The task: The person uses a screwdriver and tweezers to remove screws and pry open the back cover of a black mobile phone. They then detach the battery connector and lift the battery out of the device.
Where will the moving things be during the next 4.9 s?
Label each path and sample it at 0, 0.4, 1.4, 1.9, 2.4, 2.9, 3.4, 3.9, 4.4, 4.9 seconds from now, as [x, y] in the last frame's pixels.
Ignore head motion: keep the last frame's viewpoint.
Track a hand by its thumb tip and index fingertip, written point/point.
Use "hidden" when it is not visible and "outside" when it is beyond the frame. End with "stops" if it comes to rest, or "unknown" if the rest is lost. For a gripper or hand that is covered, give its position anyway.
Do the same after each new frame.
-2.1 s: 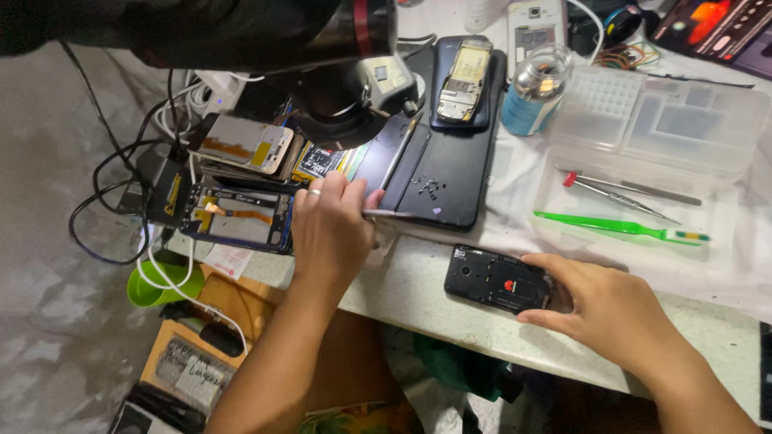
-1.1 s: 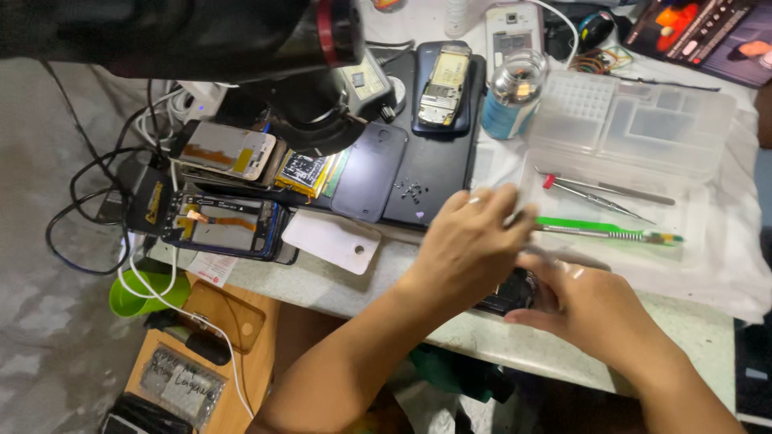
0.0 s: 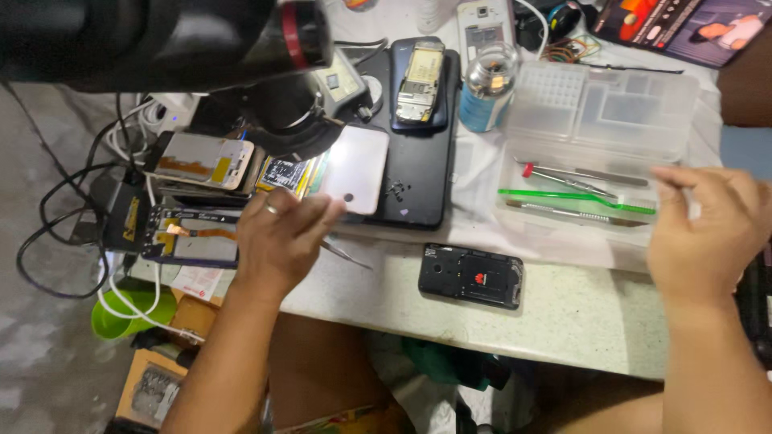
black phone with red logo: [470, 276] [470, 276] [470, 276] [470, 276] [469, 275] [470, 277] [469, 278] [469, 283] [487, 285] [487, 285]
red-capped screwdriver: [569, 182] [569, 182] [598, 183] [451, 237] [403, 257] [412, 249] [412, 237] hidden hidden hidden
metal tweezers: [340, 252] [413, 237] [568, 206] stops
left hand: [329, 212]/[343, 205] [472, 272]/[449, 248] [560, 172]/[560, 172] [425, 238]/[410, 201] [399, 264]/[380, 256] [414, 254]/[398, 249] [416, 238]/[400, 231] [441, 255]/[448, 248] [463, 250]/[446, 243] [455, 262]/[454, 255]
right hand: [662, 200]/[660, 189] [634, 223]/[640, 220] [628, 210]/[632, 208] [520, 267]/[520, 250] [468, 302]/[467, 262] [470, 308]/[466, 270] [470, 309]/[465, 271] [468, 309]/[464, 271] [685, 89]/[663, 64] [695, 38]/[658, 32]

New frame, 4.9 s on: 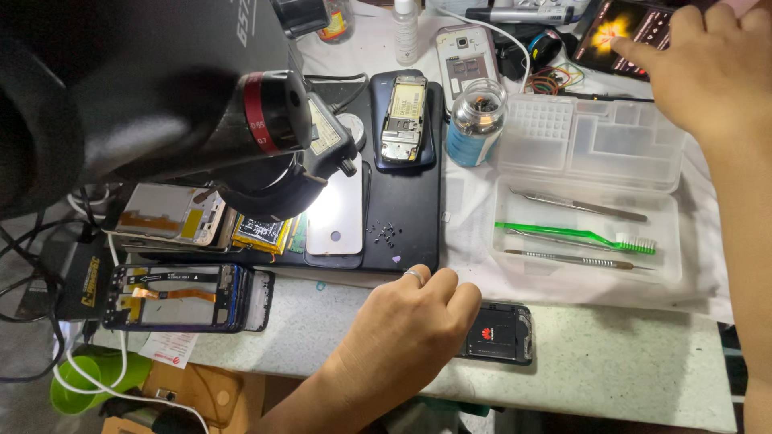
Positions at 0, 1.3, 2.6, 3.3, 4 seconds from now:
black phone with red logo: [485, 332] [485, 332] [463, 333] stops
left hand: [449, 320]/[448, 316] [436, 296]/[430, 298] [431, 301]/[424, 296] [436, 305]/[430, 288] [430, 296]/[428, 293]
right hand: [669, 58]/[631, 51] [677, 57]/[648, 32] [446, 337]/[443, 299] [442, 330]/[440, 303] [436, 323]/[434, 304]

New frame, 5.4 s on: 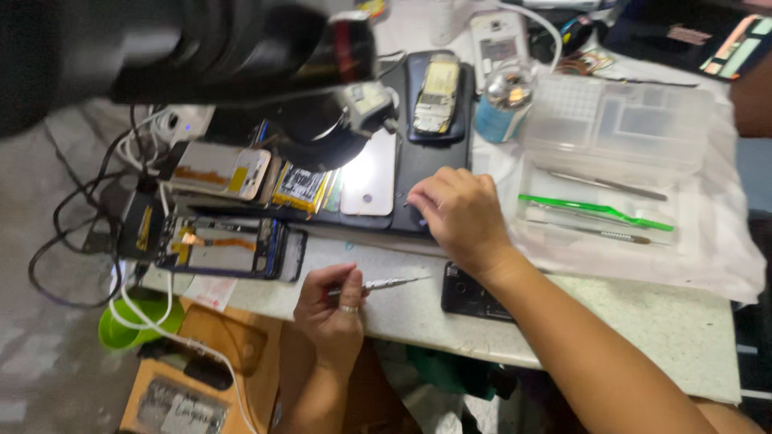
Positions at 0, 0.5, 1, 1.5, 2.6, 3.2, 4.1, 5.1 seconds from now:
red-capped screwdriver: [380, 285] [387, 288] [404, 287] [412, 305] hidden hidden hidden hidden
left hand: [356, 276]/[348, 270] [366, 278]/[358, 272] [399, 284]/[393, 268] [408, 299]/[412, 284] [446, 319]/[449, 317] [453, 315]/[461, 304] [456, 312]/[479, 286] [446, 308]/[463, 288]
right hand: [411, 199]/[416, 200] [475, 325]/[477, 280] [475, 316]/[471, 268] [476, 319]/[469, 263] [475, 319]/[471, 266] [475, 320]/[474, 271] [476, 318]/[472, 272] [462, 319]/[457, 294]

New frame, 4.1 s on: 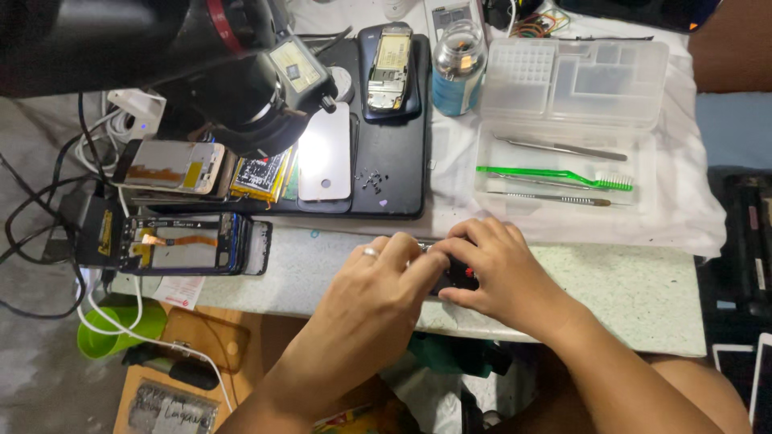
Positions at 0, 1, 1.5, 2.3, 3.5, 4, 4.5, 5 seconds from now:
black phone with red logo: [458, 271] [456, 270] [455, 269] [452, 270] [456, 273] [439, 277] [447, 276] [468, 284]
red-capped screwdriver: hidden hidden hidden [350, 271] [353, 275] [394, 267] hidden hidden
left hand: [414, 290]/[434, 263] [403, 287]/[416, 266] [401, 284]/[397, 274] [337, 265]/[325, 265] [344, 266]/[331, 265] [382, 271]/[380, 262] [407, 271]/[417, 257] [452, 257]/[446, 246]
right hand: [444, 296]/[438, 251] [431, 298]/[424, 274] [425, 298]/[419, 278] [410, 200]/[408, 193] [481, 313]/[484, 243] [466, 316]/[461, 247] [455, 308]/[445, 251] [452, 308]/[449, 260]

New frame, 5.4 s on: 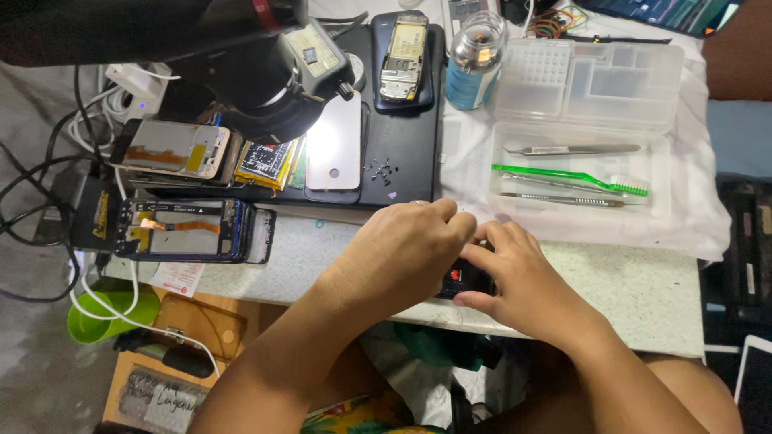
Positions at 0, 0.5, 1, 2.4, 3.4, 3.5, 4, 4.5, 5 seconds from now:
left hand: [451, 257]/[457, 239] [443, 246]/[448, 232] [462, 270]/[472, 257] [456, 245]/[463, 215] [441, 256]/[454, 232] [443, 244]/[444, 230] [439, 239]/[441, 224] stops
right hand: [458, 304]/[453, 253] [460, 304]/[455, 250] [456, 302]/[458, 251] [460, 309]/[450, 251] [448, 274]/[450, 244] [447, 267]/[450, 250] stops

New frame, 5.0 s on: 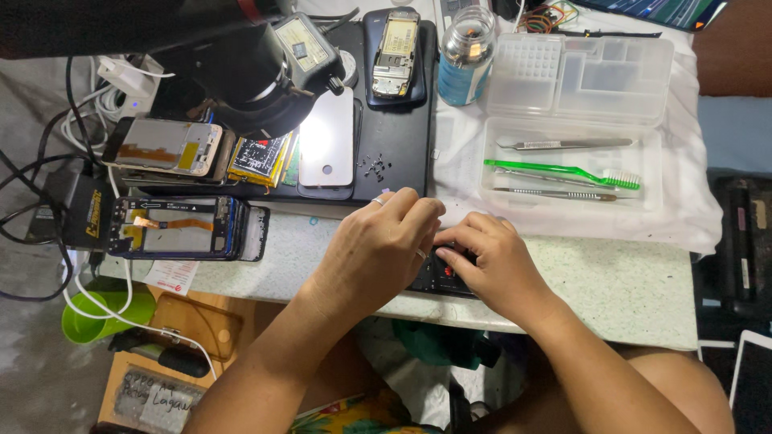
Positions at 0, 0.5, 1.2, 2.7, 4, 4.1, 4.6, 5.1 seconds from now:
left hand: [433, 228]/[432, 215] [430, 251]/[443, 221] [425, 250]/[423, 242] [408, 302]/[410, 294] [440, 309]/[438, 307] [443, 311]/[439, 311] [437, 314]/[435, 305] [421, 338]/[408, 314]
right hand: [440, 255]/[439, 243] [442, 255]/[445, 243] [438, 253]/[440, 245] [451, 302]/[438, 245] [460, 293]/[438, 248] [463, 293]/[437, 247] [465, 288]/[440, 244] [456, 296]/[439, 243]

